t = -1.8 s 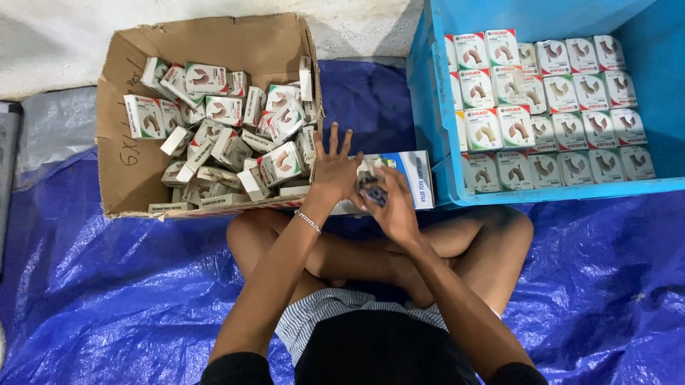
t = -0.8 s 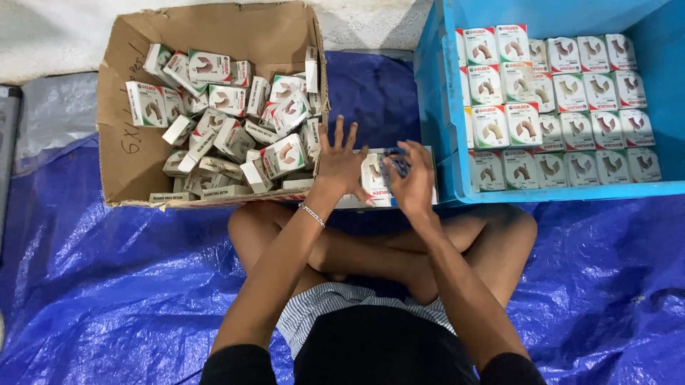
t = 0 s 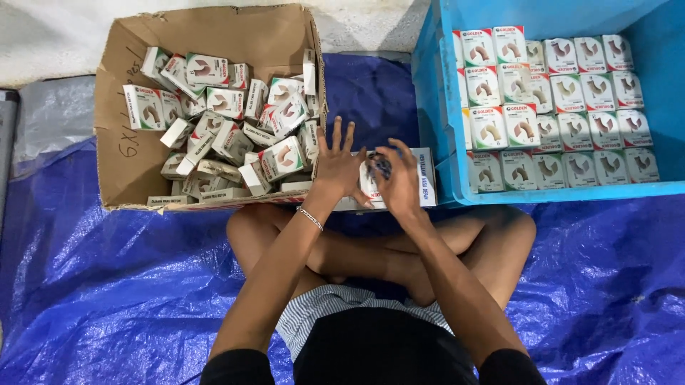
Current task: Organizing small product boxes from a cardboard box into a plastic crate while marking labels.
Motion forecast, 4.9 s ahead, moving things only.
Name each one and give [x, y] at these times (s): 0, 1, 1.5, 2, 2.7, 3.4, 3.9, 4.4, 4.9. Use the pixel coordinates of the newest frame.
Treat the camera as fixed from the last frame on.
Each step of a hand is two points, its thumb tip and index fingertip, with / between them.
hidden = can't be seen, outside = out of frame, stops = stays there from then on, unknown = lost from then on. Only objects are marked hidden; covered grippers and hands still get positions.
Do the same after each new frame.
dark blue patterned cloth: [379, 166] [382, 195] [376, 170] [393, 169] [393, 169] [387, 167] [387, 198] [393, 167] [399, 198]
right hand: [376, 168]/[377, 150] [374, 199]/[376, 178] [374, 170]/[378, 147] [383, 163]/[395, 146] [385, 164]/[395, 148] [379, 164]/[390, 147] [377, 199]/[384, 180] [385, 156]/[390, 151] [387, 191]/[402, 190]

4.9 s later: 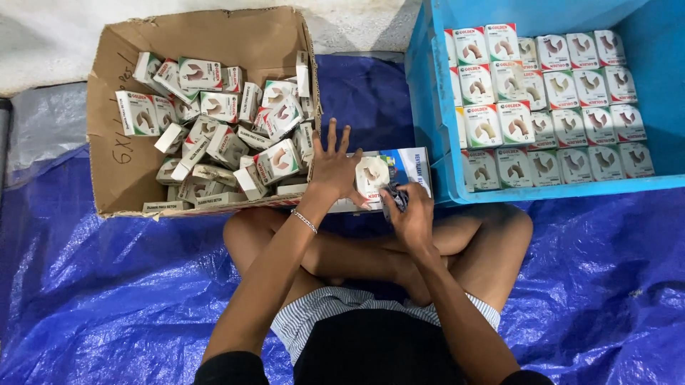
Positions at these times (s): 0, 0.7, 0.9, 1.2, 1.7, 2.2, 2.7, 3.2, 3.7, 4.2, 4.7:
dark blue patterned cloth: [394, 199] [394, 193] [395, 197] [393, 160] [397, 206] [394, 166] [405, 209] [403, 188] [397, 189] [395, 174] [401, 209]
left hand: [365, 206]/[360, 152] [366, 205]/[360, 153] [366, 206]/[361, 152] [365, 205]/[360, 151] [363, 205]/[360, 153] [363, 206]/[360, 152] [361, 210]/[352, 169] [372, 192]/[361, 161] [369, 194]/[360, 164] stops
right hand: [382, 192]/[397, 190] [382, 185]/[401, 183] [384, 187]/[402, 186] [380, 153]/[397, 154] [383, 193]/[397, 190] [380, 157]/[393, 159] [392, 195]/[408, 189] [397, 164]/[408, 162] [384, 170]/[396, 170] [384, 157]/[392, 159] [388, 191]/[398, 194]

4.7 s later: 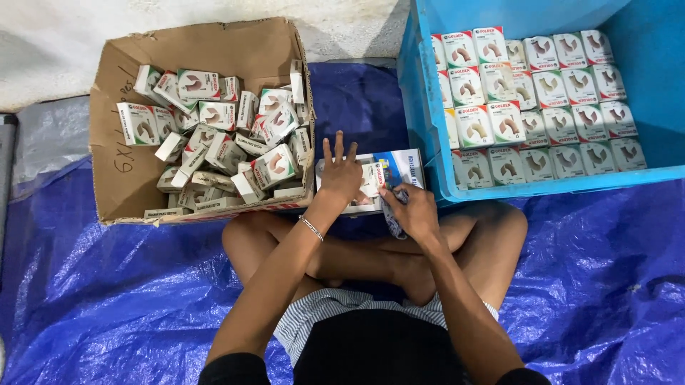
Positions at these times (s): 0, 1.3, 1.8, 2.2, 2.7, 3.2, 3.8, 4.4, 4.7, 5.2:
dark blue patterned cloth: [395, 209] [397, 200] [387, 173] [390, 199] [383, 171] [391, 209] [378, 174] [398, 201] [397, 184] [390, 179]
left hand: [363, 200]/[354, 164] [381, 190]/[346, 182] [369, 209]/[354, 164] [368, 211]/[353, 164] [366, 211]/[353, 163] [364, 209]/[353, 162] [365, 210]/[353, 163] [373, 197]/[340, 180] [366, 192]/[350, 170] [373, 201]/[355, 172]
right hand: [382, 191]/[392, 194] [385, 181]/[399, 180] [380, 150]/[389, 153] [380, 178]/[386, 184] [374, 152]/[380, 156] [380, 197]/[388, 195] [371, 155]/[376, 157] [388, 183]/[395, 176] [390, 168]/[397, 163] [377, 162]/[379, 164]

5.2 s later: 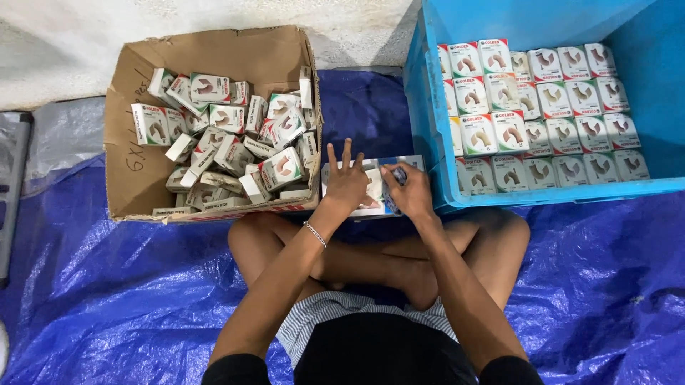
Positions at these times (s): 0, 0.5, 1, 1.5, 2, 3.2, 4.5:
small white product box with red and green corners: [365, 188] [366, 188] [365, 188] [366, 187] [367, 187] [369, 191] [396, 173]
dark blue patterned cloth: [395, 183] [398, 194] [394, 183] [396, 194] [394, 202] [403, 177] [374, 207]
left hand: [377, 205]/[361, 176] [373, 205]/[362, 177] [373, 203]/[362, 178] [373, 203]/[364, 180] [373, 204]/[365, 183] [367, 219]/[357, 166] [391, 205]/[378, 148]
right hand: [382, 166]/[384, 168] [387, 177]/[387, 176] [380, 175]/[386, 169] [386, 175]/[386, 173] [390, 183]/[391, 184] [398, 170]/[408, 161] [406, 206]/[406, 142]

